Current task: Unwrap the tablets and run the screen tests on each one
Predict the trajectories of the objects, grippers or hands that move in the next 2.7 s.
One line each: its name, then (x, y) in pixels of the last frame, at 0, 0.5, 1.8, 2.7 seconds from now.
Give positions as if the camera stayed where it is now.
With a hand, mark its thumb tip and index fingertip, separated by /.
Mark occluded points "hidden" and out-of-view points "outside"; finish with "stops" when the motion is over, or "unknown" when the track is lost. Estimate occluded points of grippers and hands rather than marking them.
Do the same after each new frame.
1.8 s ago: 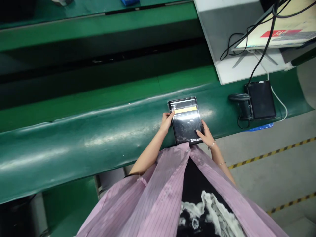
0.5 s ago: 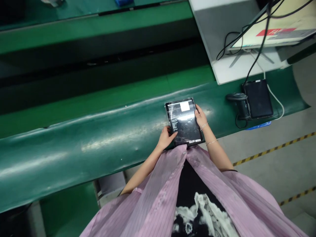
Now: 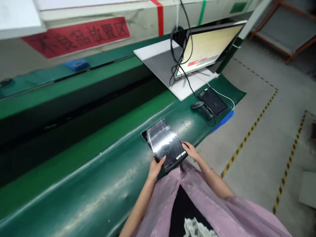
stack of black tablets with two white labels: (164, 145) (167, 142) (185, 116) (182, 125)
right hand: (182, 144)/(180, 143) (187, 141)/(182, 140) (213, 100)/(215, 96) (215, 99)/(216, 101)

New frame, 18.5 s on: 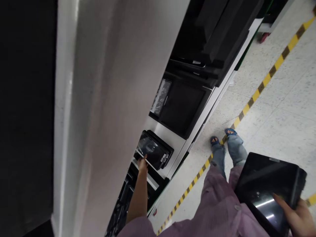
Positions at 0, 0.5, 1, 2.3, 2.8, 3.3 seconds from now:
stack of black tablets with two white labels: (155, 149) (151, 147) (138, 145) hidden hidden hidden
stack of black tablets with one white label: (270, 186) (253, 190) (254, 192) (203, 165) (208, 182) outside
left hand: (147, 153)/(148, 152) (167, 151)/(166, 144) (151, 146)/(150, 141) unknown

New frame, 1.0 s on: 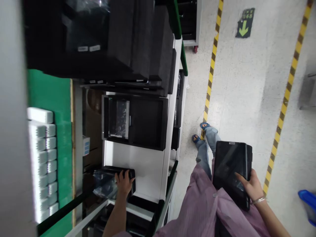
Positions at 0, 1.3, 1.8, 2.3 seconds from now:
stack of black tablets with one white label: (233, 171) (181, 170) (191, 184) outside
right hand: (236, 172)/(244, 173) (181, 173)/(187, 159) (181, 184)/(192, 173) outside

